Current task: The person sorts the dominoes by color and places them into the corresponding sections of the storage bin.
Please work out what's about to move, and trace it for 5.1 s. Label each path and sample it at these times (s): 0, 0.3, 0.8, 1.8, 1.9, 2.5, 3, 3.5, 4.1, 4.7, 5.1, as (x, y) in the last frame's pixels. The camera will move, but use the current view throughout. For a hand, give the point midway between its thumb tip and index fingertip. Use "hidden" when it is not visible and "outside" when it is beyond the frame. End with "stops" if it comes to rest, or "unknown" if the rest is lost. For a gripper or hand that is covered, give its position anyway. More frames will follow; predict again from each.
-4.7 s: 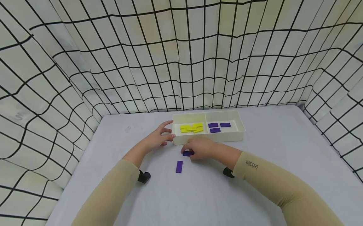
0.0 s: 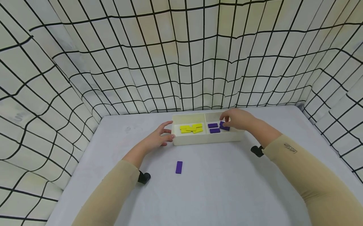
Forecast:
purple domino: (179, 167) (179, 167) (179, 167) (179, 167) (179, 167) (179, 167) (179, 168) (180, 168) (184, 164) (201, 147) (215, 133)
right hand: (215, 123) (213, 127) (205, 133) (183, 152) (181, 154) (173, 162) (172, 167) (173, 169) (176, 165) (193, 149) (206, 136)

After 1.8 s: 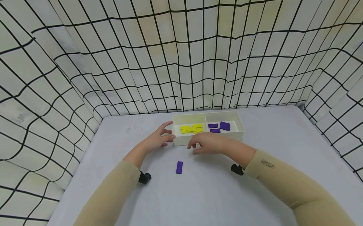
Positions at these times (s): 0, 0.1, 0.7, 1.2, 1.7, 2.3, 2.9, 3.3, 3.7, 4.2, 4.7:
purple domino: (179, 168) (179, 168) (179, 168) (179, 168) (181, 168) (184, 164) (202, 147) (215, 133) (218, 128) stops
right hand: (183, 152) (182, 154) (173, 162) (172, 168) (173, 169) (176, 165) (193, 149) (206, 136) (210, 129) stops

